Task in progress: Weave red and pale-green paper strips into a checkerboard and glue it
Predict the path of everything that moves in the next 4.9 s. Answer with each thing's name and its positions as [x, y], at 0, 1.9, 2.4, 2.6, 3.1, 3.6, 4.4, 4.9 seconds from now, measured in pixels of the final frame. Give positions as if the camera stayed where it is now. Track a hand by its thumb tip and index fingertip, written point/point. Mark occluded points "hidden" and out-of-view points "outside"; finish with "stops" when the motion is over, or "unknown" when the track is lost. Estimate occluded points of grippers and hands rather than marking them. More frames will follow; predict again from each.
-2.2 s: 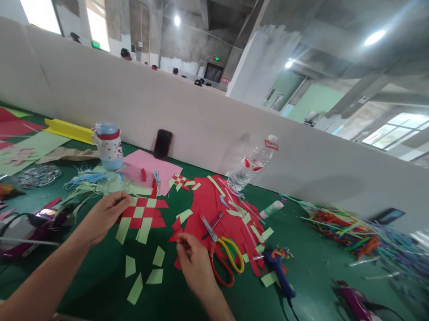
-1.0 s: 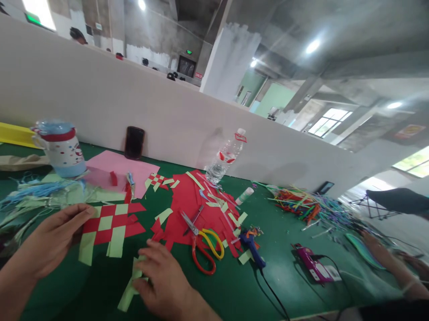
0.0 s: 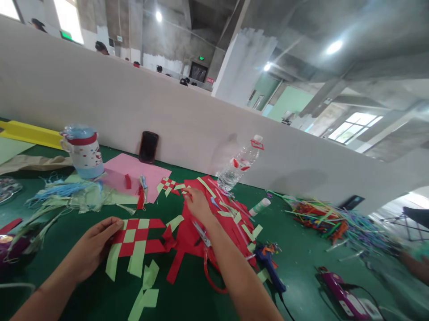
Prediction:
red and pale-green woven paper checkerboard: [133, 239] hidden hidden hidden [133, 238] [136, 240] [141, 248] [144, 247]
right hand: [183, 195]/[181, 190] [189, 215]/[185, 208] [181, 231]/[176, 231] [181, 232]/[175, 232] [177, 231]/[172, 228] [176, 230]/[175, 223] [177, 233]/[166, 226] [170, 234]/[166, 228]

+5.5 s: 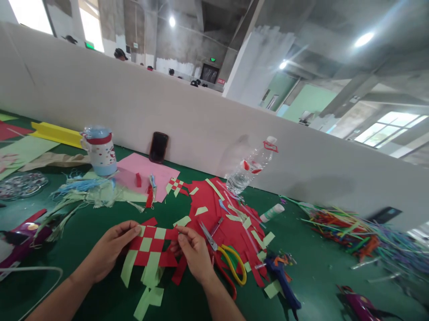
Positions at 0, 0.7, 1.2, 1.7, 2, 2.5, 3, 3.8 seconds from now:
red and pale-green woven paper checkerboard: [149, 246] [117, 258] [87, 269] [123, 296] [114, 288] stops
pale-green paper offcut: hidden [157, 268] [162, 244] [165, 224] stops
long pale-green paper offcut: [143, 305] [141, 310] [150, 263] [157, 231] stops
right hand: [179, 233]/[175, 229] outside/[127, 285] [143, 226]/[141, 213] [153, 269]/[160, 236] [175, 259]/[165, 247] [173, 251]/[167, 242] [179, 268]/[179, 276] [191, 239]/[192, 228]

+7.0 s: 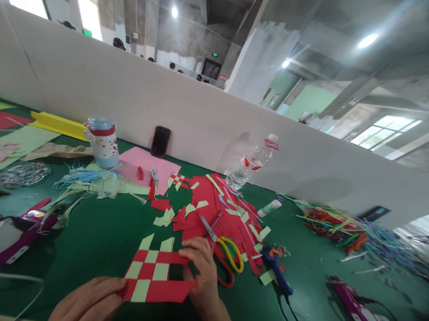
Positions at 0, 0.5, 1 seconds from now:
right hand: [187, 256]/[179, 255] [168, 278]/[175, 254] [197, 271]/[196, 246]

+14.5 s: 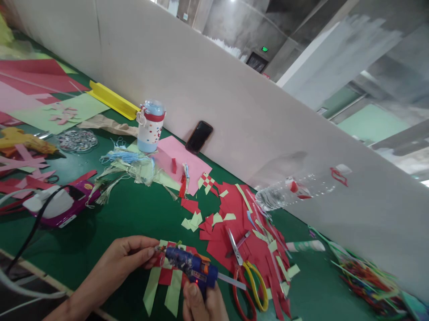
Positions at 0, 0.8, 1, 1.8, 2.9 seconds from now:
blue hot glue gun: hidden [296, 288] [288, 288] [295, 308] [295, 308]

